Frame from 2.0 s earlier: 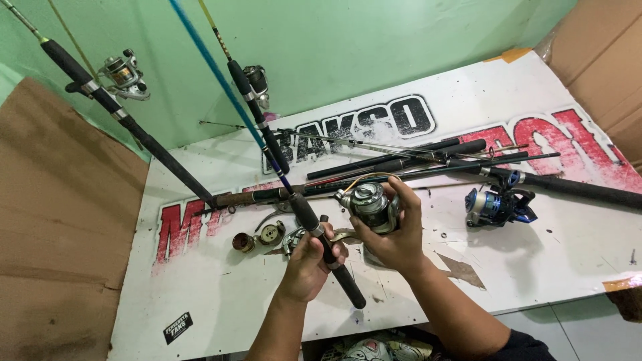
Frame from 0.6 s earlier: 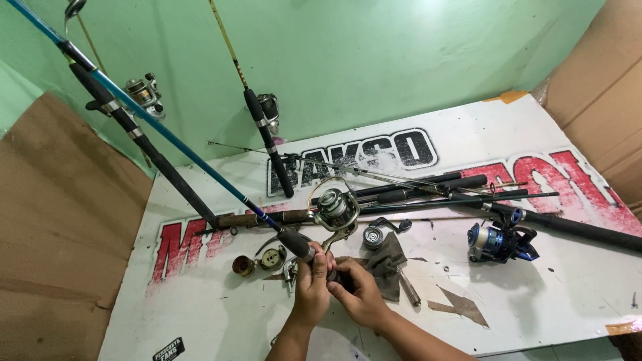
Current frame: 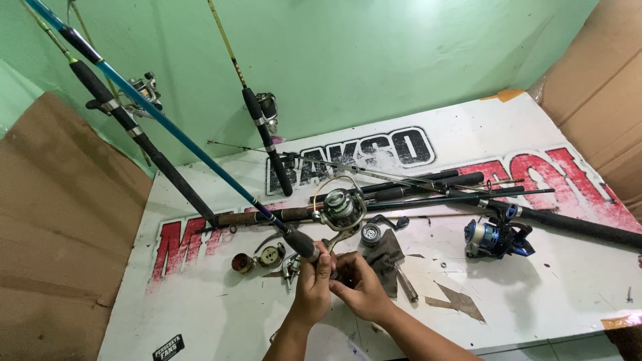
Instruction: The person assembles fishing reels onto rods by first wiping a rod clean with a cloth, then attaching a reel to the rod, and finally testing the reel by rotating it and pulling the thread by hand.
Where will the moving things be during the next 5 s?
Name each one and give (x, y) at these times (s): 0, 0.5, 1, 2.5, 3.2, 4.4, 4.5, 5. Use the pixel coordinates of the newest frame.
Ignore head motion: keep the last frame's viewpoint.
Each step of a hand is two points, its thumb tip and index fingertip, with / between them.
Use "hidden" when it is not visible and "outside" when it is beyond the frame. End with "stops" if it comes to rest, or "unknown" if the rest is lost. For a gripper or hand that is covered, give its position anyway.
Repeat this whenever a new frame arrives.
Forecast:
blue fishing rod with silver reel: (301, 243) (292, 244) (296, 245) (301, 228) (295, 231) stops
left hand: (324, 255)/(330, 256) (310, 249)/(322, 259) (323, 247)/(326, 265) (328, 238)/(329, 252) (323, 241)/(324, 254) stops

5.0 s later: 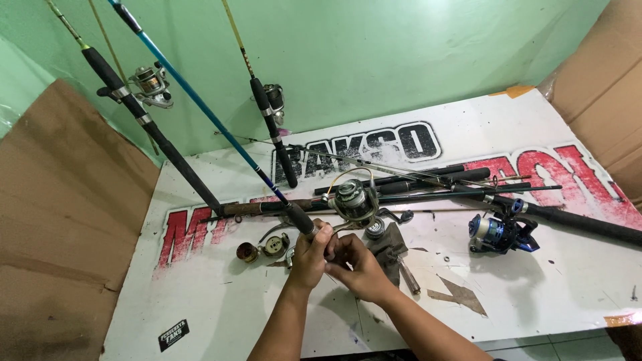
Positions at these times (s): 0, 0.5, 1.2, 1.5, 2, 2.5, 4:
blue fishing rod with silver reel: (300, 219) (300, 218) (299, 219) (299, 217) (297, 216) (303, 220) (317, 221)
left hand: (327, 226)/(329, 241) (325, 227)/(328, 241) (325, 227)/(328, 241) (327, 227)/(330, 238) (327, 227)/(331, 239) (330, 230)/(333, 242) (339, 233)/(342, 240)
right hand: (327, 269)/(331, 251) (331, 264)/(331, 252) (334, 263)/(332, 255) (332, 263)/(333, 252) (331, 261)/(330, 253) (329, 269)/(336, 253) (338, 264)/(343, 262)

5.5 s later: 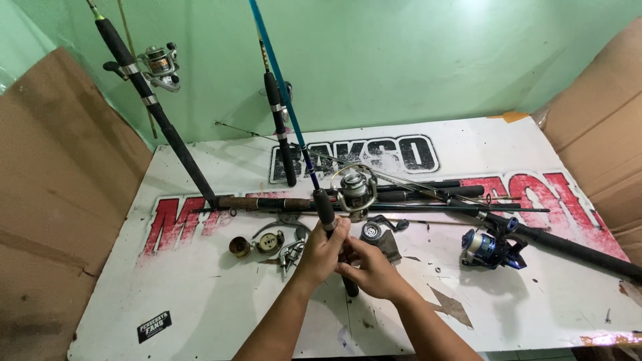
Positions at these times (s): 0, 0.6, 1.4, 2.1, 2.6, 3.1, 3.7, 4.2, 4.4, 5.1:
blue fishing rod with silver reel: (324, 208) (348, 116) (320, 92) stops
yellow fishing rod with black and silver reel: (272, 88) (272, 88) (272, 88) (282, 89) (256, 93) (291, 197) (298, 204) (289, 204) (291, 202) (292, 199)
left hand: (345, 221)/(347, 234) (309, 243)/(307, 225) (292, 152)/(276, 139) (291, 130)/(283, 119) (275, 144)/(268, 135) (314, 225)/(318, 218) (322, 219)/(322, 224) (313, 218)/(311, 229) stops
right hand: (336, 267)/(335, 251) (340, 191)/(336, 183) (317, 147)/(317, 145) (320, 147)/(328, 126) (358, 172)/(365, 145) (364, 231)/(374, 196) (367, 233)/(377, 207) (365, 231)/(375, 201) (362, 227)/(368, 198) (369, 226)/(373, 203)

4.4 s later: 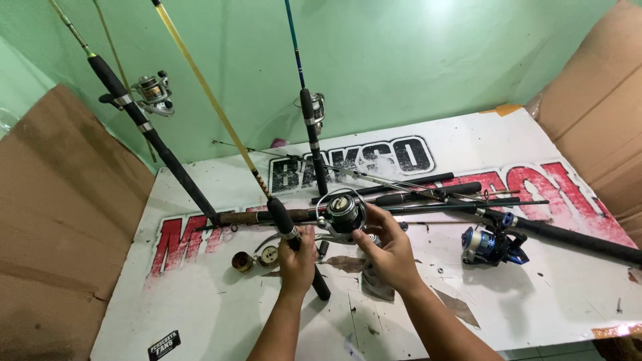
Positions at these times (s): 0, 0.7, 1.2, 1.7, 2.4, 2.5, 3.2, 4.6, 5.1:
left hand: (309, 229)/(310, 242) (312, 226)/(310, 239) (310, 227)/(308, 239) (311, 232)/(311, 234) (318, 248)/(275, 222) (321, 249)/(302, 222) (319, 241)/(296, 215) (331, 257)/(293, 214) (337, 251)/(300, 216)
right hand: (355, 235)/(360, 205) (362, 233)/(364, 209) (364, 229)/(378, 206) (359, 236)/(359, 217) (364, 233)/(353, 221) (361, 233)/(348, 223) (353, 248)/(348, 238) (356, 238)/(355, 229) (350, 250)/(357, 235)

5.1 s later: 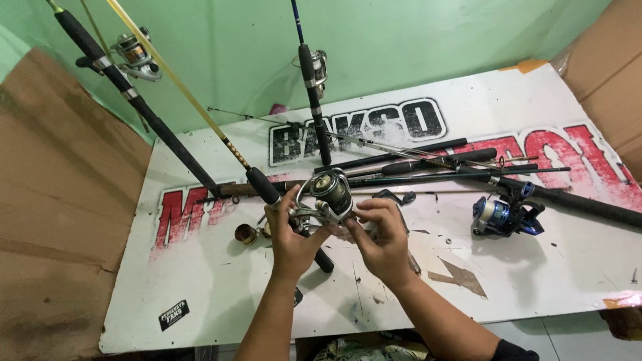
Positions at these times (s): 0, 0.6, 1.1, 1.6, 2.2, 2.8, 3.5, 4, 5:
right hand: (349, 224)/(357, 208) (361, 215)/(360, 205) (347, 227)/(351, 216) (359, 217)/(358, 205) (352, 225)/(354, 212) (346, 229)/(350, 213) (354, 219)/(352, 212) (351, 227)/(353, 215) (359, 219)/(361, 208)

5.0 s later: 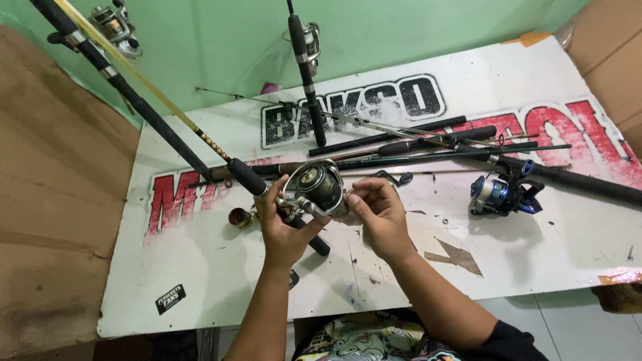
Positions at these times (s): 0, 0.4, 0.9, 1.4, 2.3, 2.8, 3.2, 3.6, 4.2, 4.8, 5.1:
yellow fishing rod with black and silver reel: (248, 178) (250, 176) (249, 178) (250, 179) (242, 189) (249, 191) (254, 187) (267, 197) (282, 201) (288, 206) (285, 196)
left hand: (329, 216)/(285, 180) (331, 213)/(286, 178) (329, 214)/(286, 178) (331, 215)/(286, 181) (325, 231)/(281, 193) (295, 223)/(264, 214) (282, 204)/(284, 199) (290, 197)/(293, 200) (307, 201)/(305, 203) (312, 203)/(308, 208) (308, 195)/(307, 201)
right hand: (355, 200)/(357, 189) (347, 212)/(350, 195) (349, 208)/(353, 194) (358, 205)/(354, 194) (350, 219)/(350, 211) (341, 227)/(347, 197) (347, 218)/(354, 193) (310, 243)/(312, 222) (317, 247)/(313, 235) (319, 249)/(314, 231) (313, 243)/(319, 229)

